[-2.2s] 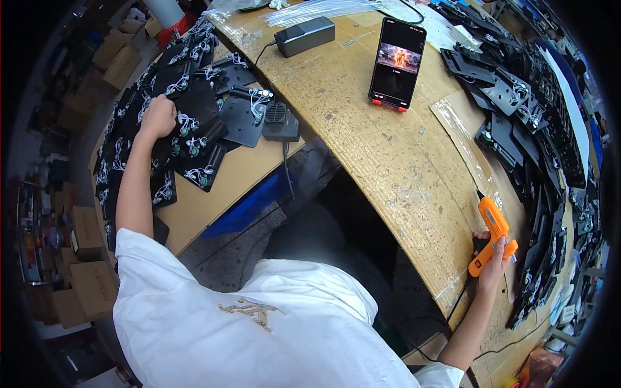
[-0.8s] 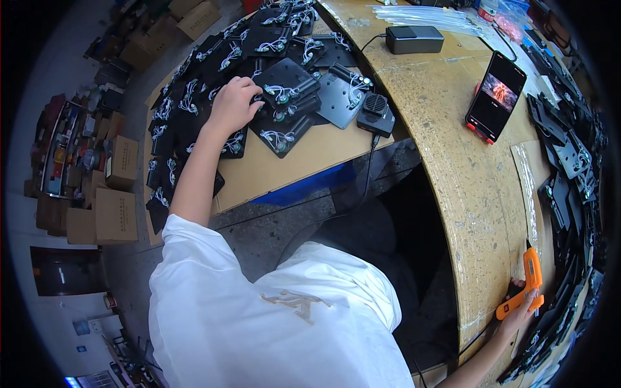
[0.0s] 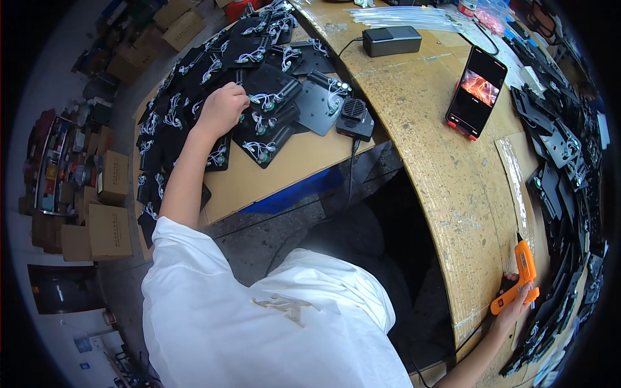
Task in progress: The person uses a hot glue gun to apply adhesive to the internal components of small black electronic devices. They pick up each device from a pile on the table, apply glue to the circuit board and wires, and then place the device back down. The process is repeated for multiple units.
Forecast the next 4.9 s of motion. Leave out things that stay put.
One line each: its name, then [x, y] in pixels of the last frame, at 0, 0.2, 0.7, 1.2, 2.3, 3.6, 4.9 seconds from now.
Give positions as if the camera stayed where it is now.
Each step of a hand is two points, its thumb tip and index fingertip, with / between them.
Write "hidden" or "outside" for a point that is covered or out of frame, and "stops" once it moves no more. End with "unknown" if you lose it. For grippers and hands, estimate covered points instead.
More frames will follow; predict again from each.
left hand: [244, 104]/[245, 103] [243, 104]/[244, 103] [224, 109]/[221, 102] [247, 107]/[247, 103] [239, 104]/[239, 99] [262, 248]/[261, 243] [551, 247]/[566, 235]
right hand: [529, 283]/[519, 275] [529, 282]/[519, 273] [529, 281]/[519, 272] [527, 283]/[521, 272] [527, 282]/[519, 273] [526, 281]/[520, 270] [512, 273]/[507, 269]

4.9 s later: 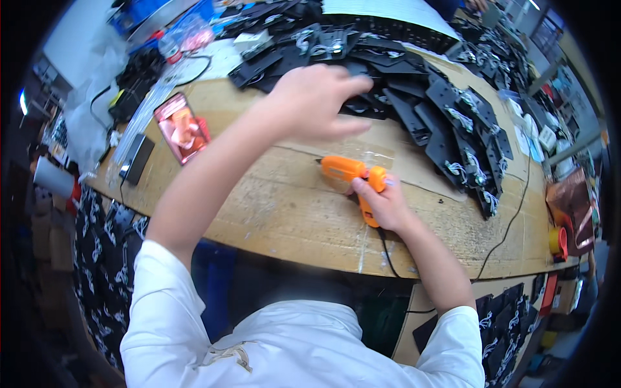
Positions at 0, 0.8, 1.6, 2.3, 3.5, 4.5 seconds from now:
orange hot glue gun: [355, 175] [331, 173] [318, 216] stops
left hand: [347, 125]/[350, 96] [427, 81]/[432, 70] [456, 127]/[449, 98] [431, 141]/[440, 99] [321, 273]/[333, 258] [279, 147]/[279, 142]
right hand: [351, 183]/[347, 185] [335, 189]/[334, 183] [442, 140]/[488, 114] [423, 191]/[453, 172] [378, 256]/[394, 231] [408, 239]/[412, 225]

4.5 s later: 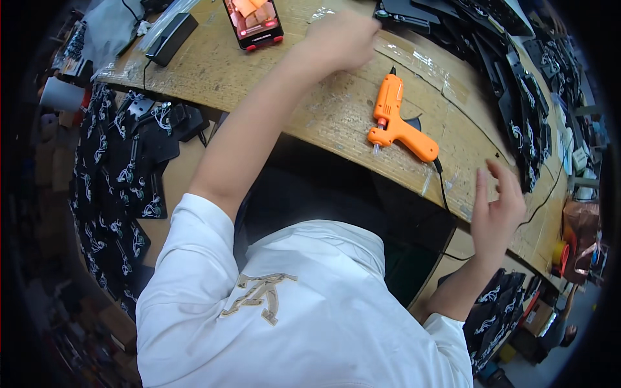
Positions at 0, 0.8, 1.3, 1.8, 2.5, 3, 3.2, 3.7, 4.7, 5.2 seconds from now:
orange hot glue gun: [393, 120] [393, 120] [416, 82] [402, 98] [407, 73] [456, 102] [406, 145] [405, 154] [416, 151] [401, 129]
black plastic panel with circuit board and wires: [538, 94] [538, 94] [538, 94] [538, 94] [388, 139] [313, 136] [305, 135] [306, 132] [303, 132] [298, 137]
left hand: [372, 41]/[371, 38] [344, 56]/[344, 50] [357, 56]/[352, 51] [535, 103]/[537, 87] [407, 88]/[412, 65] [301, 99]/[307, 90] [294, 102]/[297, 92] [302, 97]/[307, 86] [294, 107]/[298, 97] [292, 113]/[300, 103]
right hand: [484, 173]/[490, 162] [363, 184]/[375, 178] [437, 105]/[435, 86] [428, 103]/[428, 85] [429, 97]/[429, 78] [493, 113]/[447, 116] [448, 176]/[415, 163] [430, 198]/[413, 168] [433, 182]/[425, 166] [429, 145]/[404, 154]

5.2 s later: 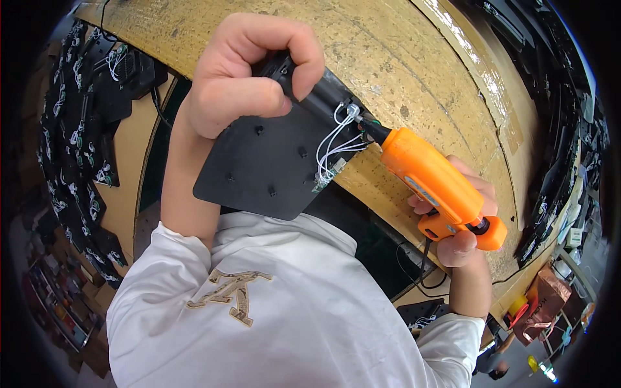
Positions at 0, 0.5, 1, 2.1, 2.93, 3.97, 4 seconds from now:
orange hot glue gun: [439, 184] [438, 176] [449, 178] [523, 163] [503, 134] [492, 131] [489, 128]
black plastic panel with circuit board and wires: [276, 147] [275, 148] [283, 149] [291, 147] hidden hidden hidden
left hand: [273, 105]/[292, 90] [273, 106]/[290, 93] [282, 101]/[301, 96] [269, 97]/[276, 84] [56, 84]/[53, 67] [566, 62]/[559, 46] [566, 63]/[558, 43]
right hand: [466, 246]/[423, 202] [453, 233]/[427, 201] [473, 232]/[430, 200] [527, 192]/[500, 156] [511, 149]/[496, 127] [482, 149]/[469, 149] [478, 145]/[467, 147]

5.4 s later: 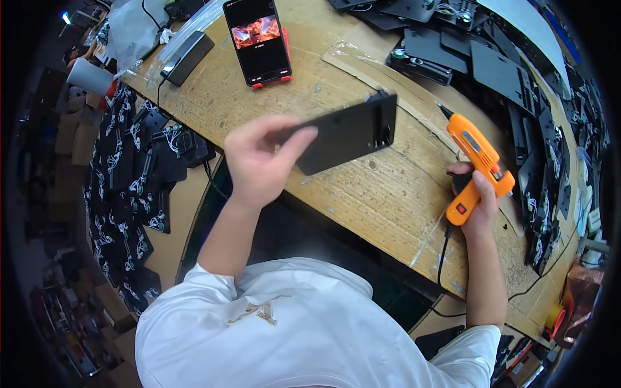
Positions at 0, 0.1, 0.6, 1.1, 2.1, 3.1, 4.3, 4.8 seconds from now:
orange hot glue gun: [479, 162] [479, 161] [466, 158] [477, 165] [402, 206] [466, 178] [432, 182] [429, 178]
black plastic panel with circuit board and wires: [344, 133] [342, 156] [341, 206] [347, 129] [340, 121] [352, 123] [366, 105] [360, 107]
left hand: [311, 134]/[305, 122] [303, 161]/[302, 147] [292, 202]/[299, 190] [316, 135]/[292, 102] [336, 151]/[319, 121] [334, 115]/[336, 106] [339, 133]/[333, 87] [336, 127]/[331, 88]
right hand: [473, 173]/[464, 156] [474, 176]/[464, 158] [464, 172]/[456, 153] [470, 192]/[462, 177] [386, 238]/[414, 216] [465, 198]/[450, 184] [438, 200]/[425, 198] [426, 196]/[427, 200]

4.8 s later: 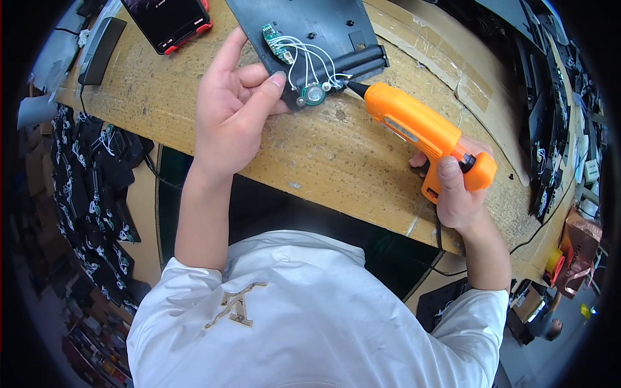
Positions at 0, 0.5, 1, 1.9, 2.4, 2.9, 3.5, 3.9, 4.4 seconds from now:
orange hot glue gun: [425, 130] [424, 133] [427, 131] [410, 145] [473, 104] stops
black plastic panel with circuit board and wires: [310, 39] [307, 40] [307, 39] [311, 37] [352, 68] hidden hidden hidden hidden
left hand: [280, 74]/[266, 23] [279, 72]/[268, 23] [279, 72]/[266, 22] [281, 75]/[269, 20] [298, 102]/[307, 31] [219, 52]/[248, 35] [239, 47]/[262, 39] [244, 80]/[261, 71] [289, 108]/[299, 98]
right hand: [425, 157]/[423, 157] [422, 161]/[421, 160] [424, 159]/[426, 164] [389, 181]/[430, 172] [498, 137]/[517, 91] [576, 292]/[575, 293] [442, 376]/[441, 375] [472, 363]/[470, 367] [512, 39]/[531, 9]

